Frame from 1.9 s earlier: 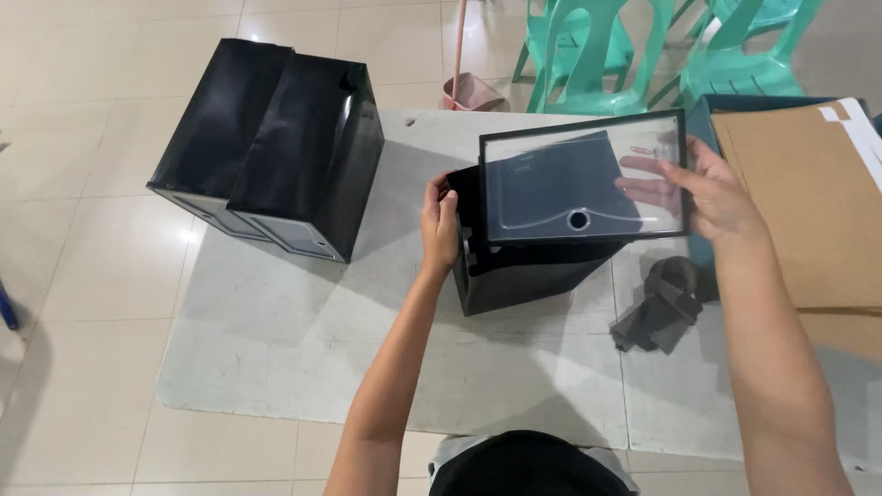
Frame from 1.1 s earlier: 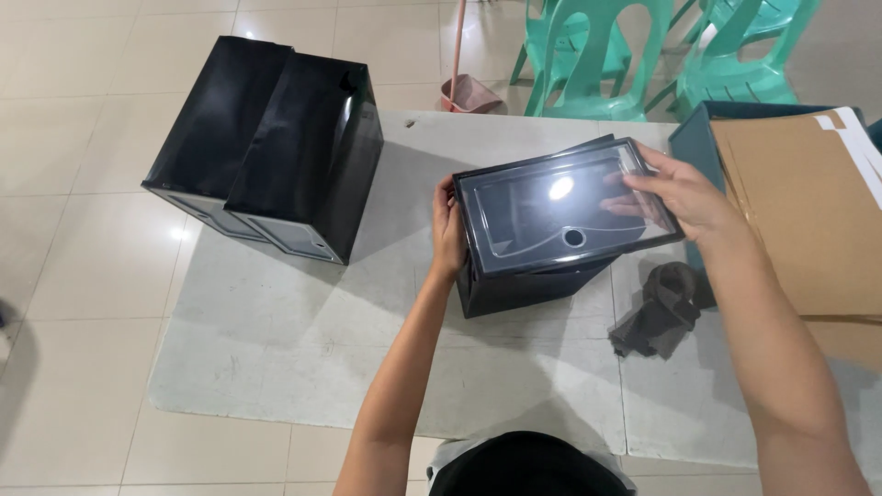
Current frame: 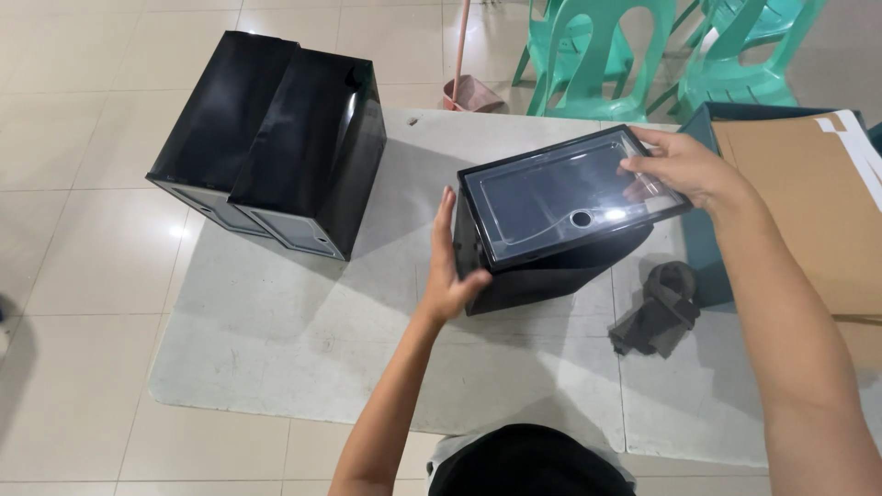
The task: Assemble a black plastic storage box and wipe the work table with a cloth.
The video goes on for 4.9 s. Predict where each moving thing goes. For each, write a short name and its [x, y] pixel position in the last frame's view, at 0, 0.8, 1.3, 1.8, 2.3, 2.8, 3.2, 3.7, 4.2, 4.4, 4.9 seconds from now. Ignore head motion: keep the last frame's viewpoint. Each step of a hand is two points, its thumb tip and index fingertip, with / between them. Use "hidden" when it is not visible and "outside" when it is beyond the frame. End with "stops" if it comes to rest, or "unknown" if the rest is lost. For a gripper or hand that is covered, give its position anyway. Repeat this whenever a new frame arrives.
clear door panel with black frame: [571, 196] [561, 181] [543, 175] [543, 170] [542, 167] [548, 168] [544, 179] [551, 172] [569, 182] [570, 185] [573, 178]
black plastic storage box body: [543, 237] [559, 236] [547, 233] [549, 232] [547, 229] [550, 229] [537, 233] [535, 221] [545, 220] stops
left hand: [491, 265]/[450, 194] [499, 256]/[465, 225] [489, 254]/[483, 233] [487, 253]/[475, 230] [486, 251]/[480, 234] [493, 251]/[489, 239] [448, 216]/[443, 195] [454, 171]/[469, 165] [460, 172]/[469, 168] stops
right hand: [626, 165]/[617, 132] [620, 156]/[637, 117] [609, 151]/[626, 118] [610, 145]/[625, 111] [608, 144]/[625, 107] [613, 142]/[628, 106] [607, 153]/[613, 119] [615, 150]/[627, 118] [631, 155]/[641, 120] [629, 156]/[638, 120] [628, 147]/[636, 112]

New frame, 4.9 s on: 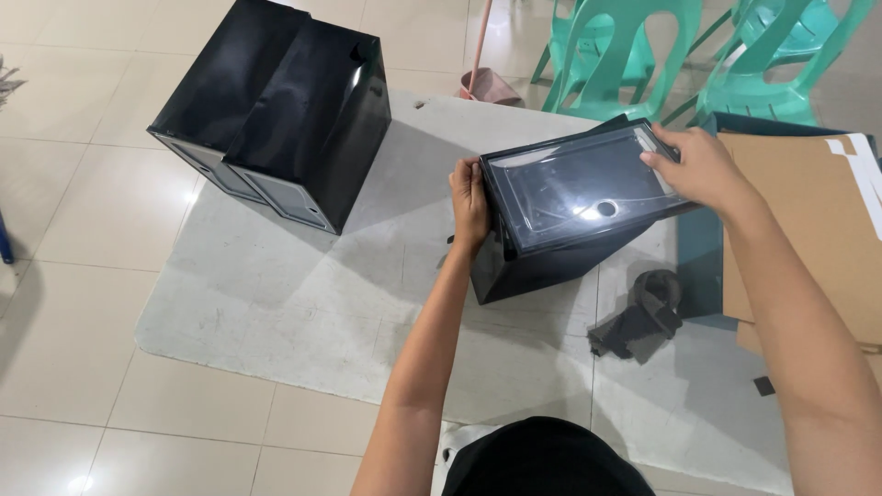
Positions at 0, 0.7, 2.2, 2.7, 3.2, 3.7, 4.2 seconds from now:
clear door panel with black frame: [584, 186] [582, 181] [591, 176] [592, 175] [603, 168] [589, 176] [582, 181]
left hand: [475, 166]/[484, 163] [470, 167]/[477, 161] [483, 172]/[489, 160] [481, 174]/[488, 160] [481, 175]/[487, 165] [506, 245]/[476, 185] [524, 257]/[482, 211]
right hand: [643, 159]/[654, 125] [639, 156]/[650, 121] [644, 143]/[650, 107] [641, 139]/[644, 104] [656, 127]/[660, 90] [646, 139]/[654, 104] [644, 150]/[652, 113]

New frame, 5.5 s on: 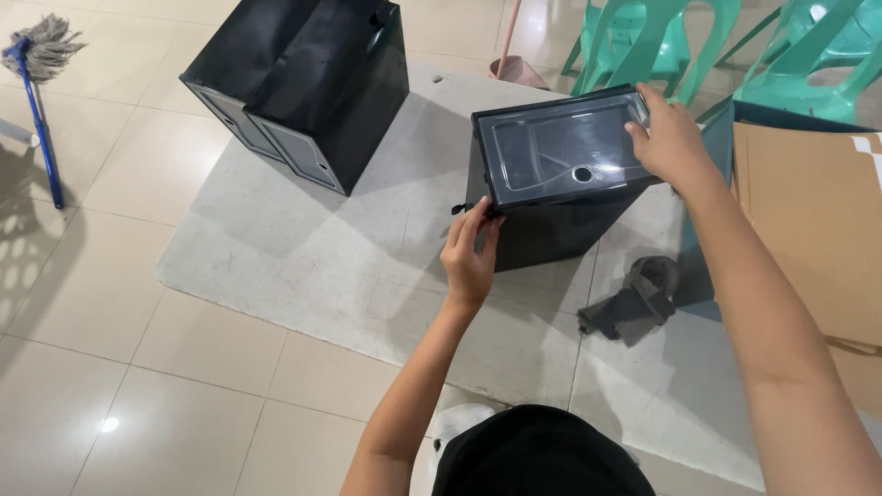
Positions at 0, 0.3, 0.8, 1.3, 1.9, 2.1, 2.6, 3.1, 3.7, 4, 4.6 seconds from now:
clear door panel with black frame: [568, 147] [570, 149] [573, 150] [570, 149] [565, 154] [564, 156] [569, 162] [571, 162] [563, 165] [571, 160] [593, 137]
left hand: [497, 220]/[486, 198] [500, 220]/[490, 197] [505, 217]/[502, 189] [504, 221]/[502, 196] [527, 241]/[465, 154] [439, 177]/[460, 141] [471, 152]/[485, 143] [468, 149]/[480, 143] [468, 151]/[479, 144] [474, 152]/[481, 138] [474, 151]/[486, 140]
right hand: [629, 129]/[643, 84] [632, 128]/[645, 84] [638, 134]/[646, 100] [631, 127]/[632, 102] [628, 130]/[627, 105] [628, 132]/[627, 108] [633, 134]/[630, 110] [640, 137]/[636, 114] [631, 142]/[631, 117] [637, 130]/[633, 106] [654, 126]/[648, 112]

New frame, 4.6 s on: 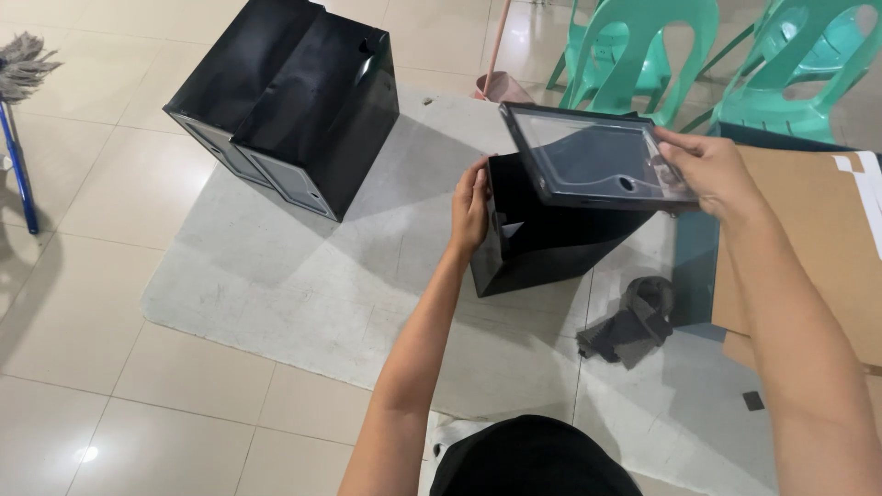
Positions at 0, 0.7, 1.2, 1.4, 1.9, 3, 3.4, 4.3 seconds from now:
clear door panel with black frame: [599, 157] [609, 181] [607, 184] [609, 190] [619, 188] [595, 200] [568, 209] [687, 295]
black plastic storage box body: [558, 215] [562, 215] [563, 215] [565, 216] [568, 219] [595, 198] [603, 201] [693, 214]
left hand: [480, 172]/[492, 160] [487, 171]/[500, 156] [489, 172]/[499, 158] [494, 170]/[507, 155] [499, 173]/[511, 160] [559, 185]/[570, 174] [581, 198]/[585, 172] [659, 269]/[659, 226]
right hand: [662, 147]/[655, 132] [678, 154]/[670, 137] [674, 157]/[670, 137] [675, 158]/[671, 138] [691, 158]/[684, 140] [668, 207]/[704, 189] [630, 210]/[694, 177] [756, 345]/[746, 330]

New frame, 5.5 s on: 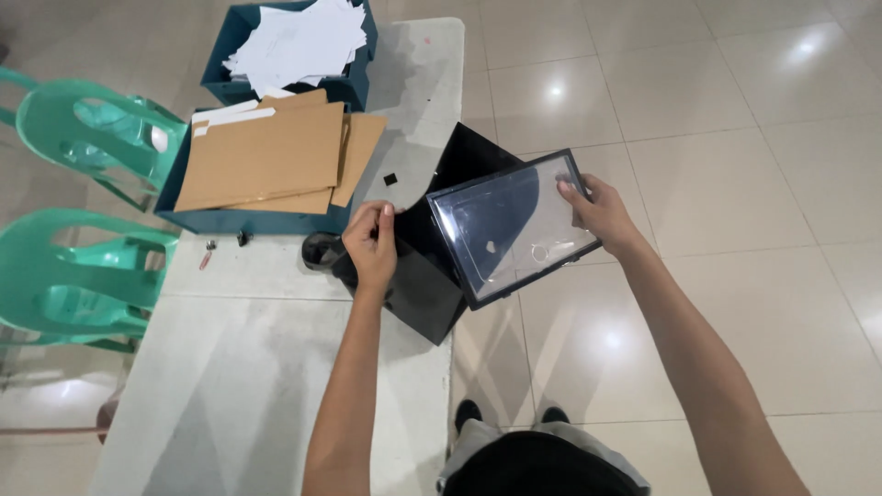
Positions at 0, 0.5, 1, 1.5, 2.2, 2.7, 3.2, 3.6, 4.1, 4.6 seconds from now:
clear door panel with black frame: [517, 227] [478, 251] [509, 215] [700, 229] [783, 238] [752, 195] [731, 197] [711, 168] [746, 128] [742, 94]
black plastic storage box body: [438, 237] [430, 216] [495, 210] [593, 223] [630, 230] [616, 252] [609, 223] [595, 203] [618, 143] [601, 148]
left hand: [390, 205]/[387, 221] [371, 213]/[381, 215] [390, 208]/[373, 181] [544, 222]/[536, 191] [575, 199]/[571, 191] [568, 206]/[563, 200] [578, 194]/[574, 187] [564, 163]/[559, 158] [587, 119]/[582, 114] [570, 108]/[568, 100]
right hand: [559, 183]/[561, 189] [509, 196]/[508, 190] [580, 161]/[586, 174] [801, 168]/[754, 179] [881, 196]/[834, 210] [832, 116]/[806, 145] [770, 116]/[757, 120] [743, 75]/[726, 99] [783, 38]/[766, 60] outside/[761, 16]

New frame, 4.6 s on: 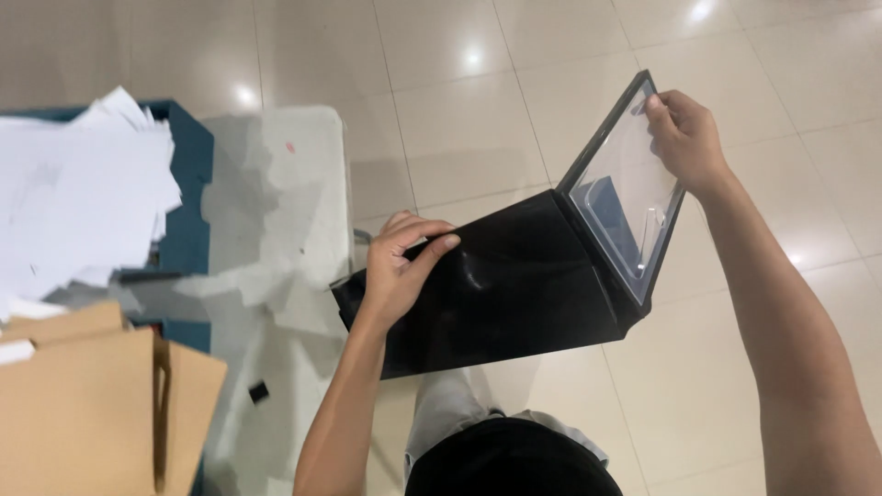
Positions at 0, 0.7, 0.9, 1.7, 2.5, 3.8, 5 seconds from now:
clear door panel with black frame: [628, 190] [621, 189] [622, 192] [543, 192] [496, 204] [446, 190] [332, 281]
black plastic storage box body: [493, 287] [468, 251] [480, 277] [404, 307] [389, 317] [388, 339] [327, 419]
left hand: [454, 238]/[451, 227] [441, 217]/[436, 207] [446, 235]/[442, 224] [369, 264]/[363, 257] [334, 301]/[326, 292] [338, 334]/[328, 330] [248, 465]/[230, 440]
right hand: [652, 96]/[639, 111] [624, 99]/[619, 111] [617, 103]/[614, 119] [522, 118]/[528, 124] [470, 129]/[479, 134] [389, 143]/[398, 142] [277, 224]/[303, 206]

